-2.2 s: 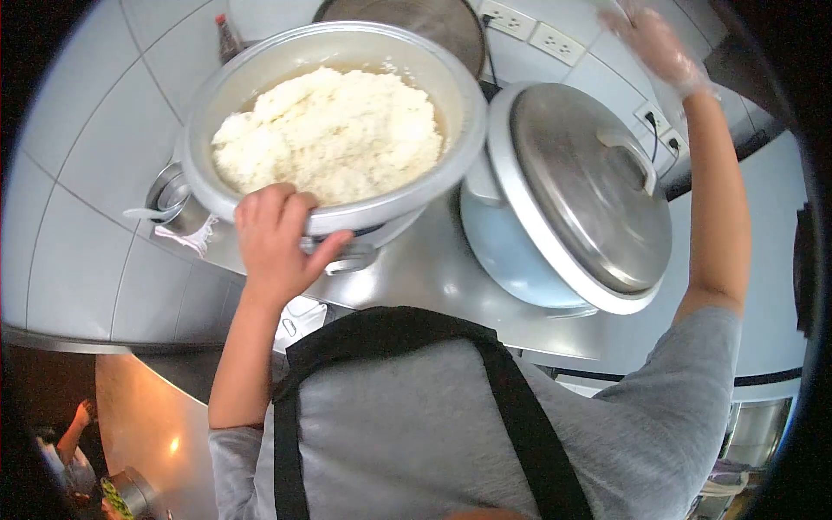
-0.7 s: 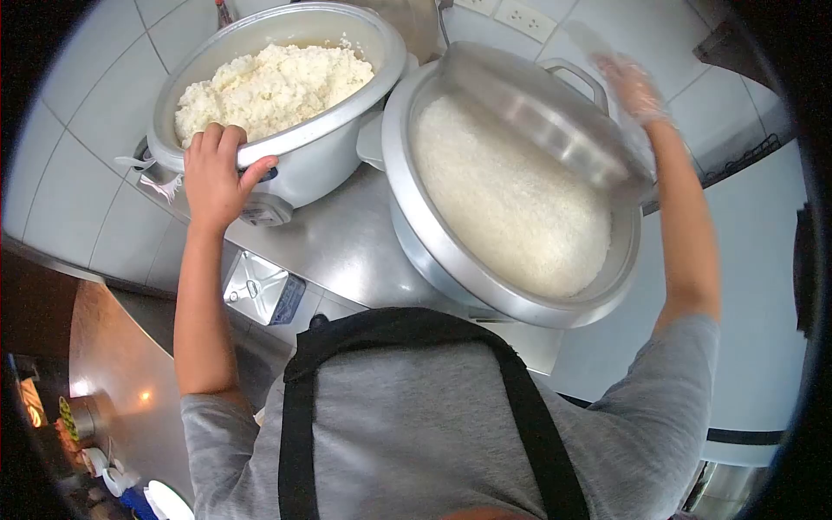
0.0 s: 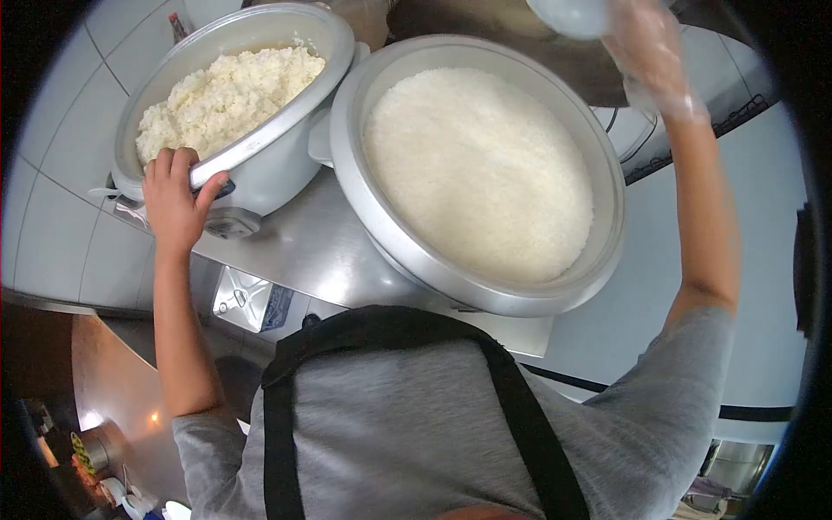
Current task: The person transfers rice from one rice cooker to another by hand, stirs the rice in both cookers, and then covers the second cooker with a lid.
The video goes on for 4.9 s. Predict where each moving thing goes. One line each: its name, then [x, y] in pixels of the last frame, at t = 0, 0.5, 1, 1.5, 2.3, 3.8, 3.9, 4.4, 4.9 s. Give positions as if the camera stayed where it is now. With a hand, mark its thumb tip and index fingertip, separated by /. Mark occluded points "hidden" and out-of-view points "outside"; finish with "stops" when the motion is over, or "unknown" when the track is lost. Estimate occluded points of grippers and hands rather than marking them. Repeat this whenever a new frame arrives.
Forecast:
steel rice cooker lid with handle: [533, 32] [433, 27] stops
white plastic rice paddle: [575, 13] outside [332, 1] [233, 81] [215, 110] [235, 102] [223, 108] [207, 136] [224, 75]
left hand: [227, 173]/[193, 162] [227, 174]/[198, 158] [133, 162]/[127, 157] [112, 147]/[116, 131] [99, 159]/[99, 145] [108, 142]/[108, 130] [106, 145]/[105, 131] [103, 145]/[103, 131] [100, 148]/[101, 136]
right hand: [615, 19]/outside outside [354, 2]/outside [235, 75]/[239, 67] [227, 129]/[225, 125] [236, 101]/[242, 91] [224, 111]/[228, 103] [216, 147]/[210, 138] [237, 95]/[247, 96]

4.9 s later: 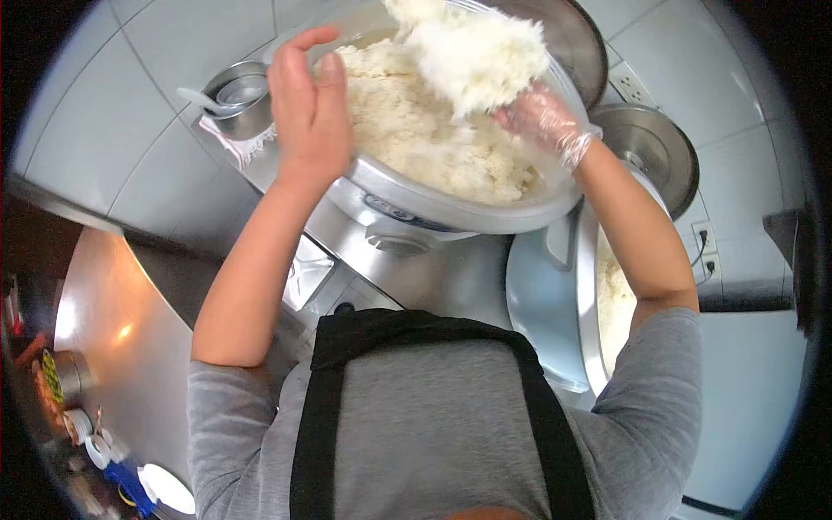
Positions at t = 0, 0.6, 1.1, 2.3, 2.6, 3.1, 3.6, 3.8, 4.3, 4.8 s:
white plastic rice paddle: [487, 81] [688, 248] [460, 43] [447, 87] [627, 83] [705, 229] [465, 45] [411, 53] [396, 97] [624, 104]
left hand: [334, 57]/[331, 37] [345, 52]/[346, 36] [345, 57]/[336, 33] [336, 63]/[328, 40] [329, 64]/[324, 38] [338, 56]/[333, 35] [341, 60]/[336, 35] [328, 56]/[323, 35] [316, 55]/[315, 35] [313, 52]/[309, 35]
right hand: [499, 120]/[499, 122] [700, 268]/[706, 248] [483, 53]/[475, 33] [448, 128]/[449, 113] [611, 71]/[596, 57] [705, 247]/[725, 226] [484, 44]/[474, 34] [431, 58]/[407, 49] [408, 125]/[384, 109] [613, 112]/[599, 95]

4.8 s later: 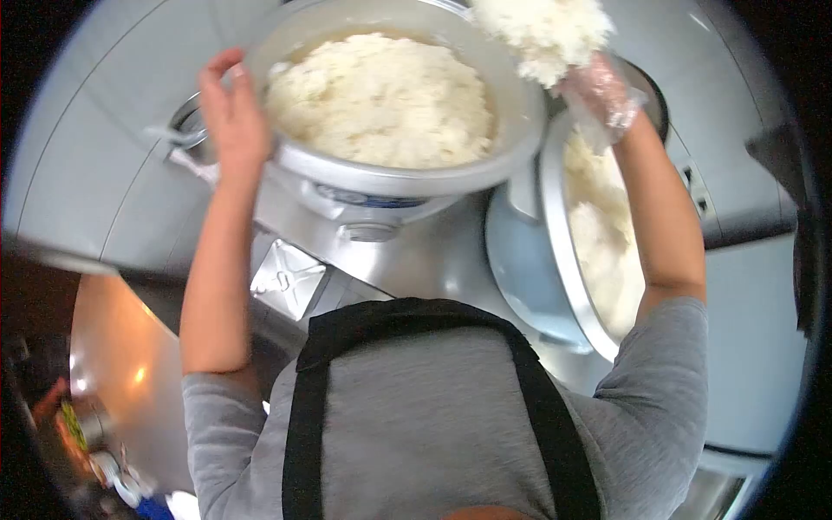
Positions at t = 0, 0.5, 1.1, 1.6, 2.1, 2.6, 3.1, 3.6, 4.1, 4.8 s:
white plastic rice paddle: [556, 42] [684, 215] [625, 138] [622, 110] [376, 31] [309, 83] [395, 97] [684, 135] [616, 112] [384, 76]
left hand: [239, 68]/[236, 54] [293, 68]/[286, 46] [293, 67]/[282, 47] [256, 57]/[247, 36] [258, 72]/[258, 47] [257, 73]/[254, 46] [256, 70]/[255, 45] [257, 68]/[256, 44] [265, 72]/[262, 49] [267, 77]/[263, 51]
right hand: [546, 50]/[531, 40] [689, 230]/[698, 212] [651, 157]/[652, 151] [650, 121]/[640, 101] [384, 22]/[385, 20] [327, 93]/[296, 81] [406, 109]/[403, 104] [671, 147]/[677, 133] [639, 131]/[636, 98] [421, 81]/[384, 69]

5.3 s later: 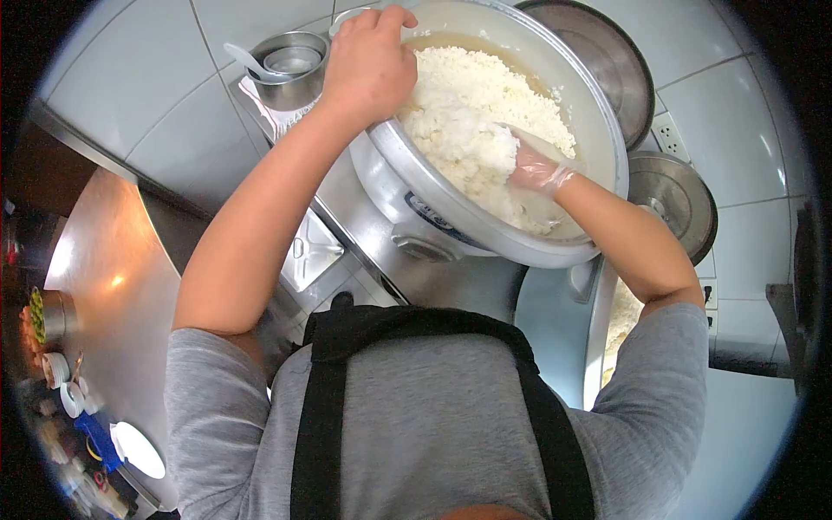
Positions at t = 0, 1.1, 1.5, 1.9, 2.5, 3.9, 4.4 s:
white plastic rice paddle: [491, 140] [706, 321] [591, 155] [558, 117] [510, 153] [695, 311] [674, 305]
left hand: [399, 49]/[407, 22] [403, 54]/[411, 27] [405, 57]/[413, 30] [406, 59]/[409, 30] [402, 57]/[409, 28] [392, 39]/[393, 21] [382, 51]/[389, 32]
right hand: [483, 169]/[462, 136] [706, 333]/[724, 317] [618, 162]/[610, 141] [565, 113]/[567, 114] [522, 179]/[510, 151] [700, 335]/[707, 317] [677, 346]/[687, 309]

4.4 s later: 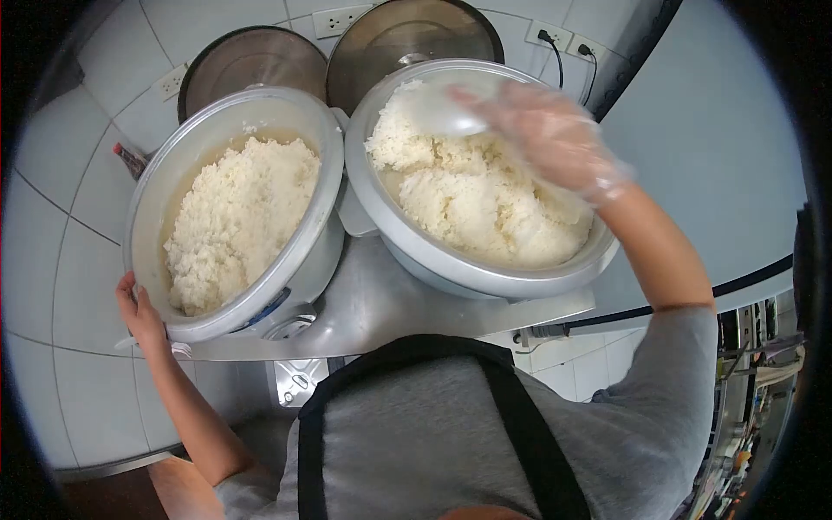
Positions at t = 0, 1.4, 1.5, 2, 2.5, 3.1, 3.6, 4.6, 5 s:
white plastic rice paddle: [445, 112] [509, 104] [520, 89] [544, 138] [491, 55] [467, 50] [401, 73] [191, 208] [197, 258]
right hand: [512, 123]/[461, 92] [537, 121]/[510, 96] [547, 96]/[523, 72] [568, 159]/[561, 151] [505, 65]/[500, 56] [494, 67]/[503, 62] [422, 90]/[419, 74] [194, 209]/[192, 203] [201, 256]/[193, 256]

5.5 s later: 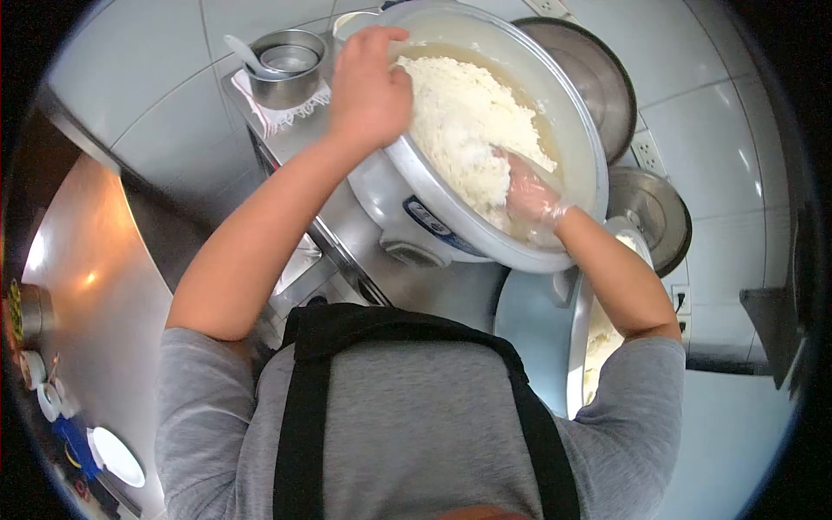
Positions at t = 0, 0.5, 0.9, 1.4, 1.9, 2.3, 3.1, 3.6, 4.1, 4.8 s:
white plastic rice paddle: [487, 156] [680, 209] [674, 336] [556, 117] [520, 137] [448, 154] [666, 176] [684, 323] [692, 298] [643, 414]
left hand: [394, 70]/[400, 35] [389, 71]/[393, 35] [393, 73]/[396, 39] [392, 71]/[397, 37] [397, 72]/[403, 36] [397, 72]/[401, 34] [386, 69]/[391, 33] [392, 69]/[395, 37] [584, 271]/[616, 253] [634, 307]/[654, 308]
right hand: [489, 189]/[474, 154] [665, 219]/[664, 197] [676, 349]/[694, 334] [569, 118]/[571, 111] [524, 142]/[520, 132] [458, 164]/[450, 149] [657, 196]/[671, 176] [674, 332]/[699, 323] [696, 315]/[701, 310] [643, 426]/[646, 422]

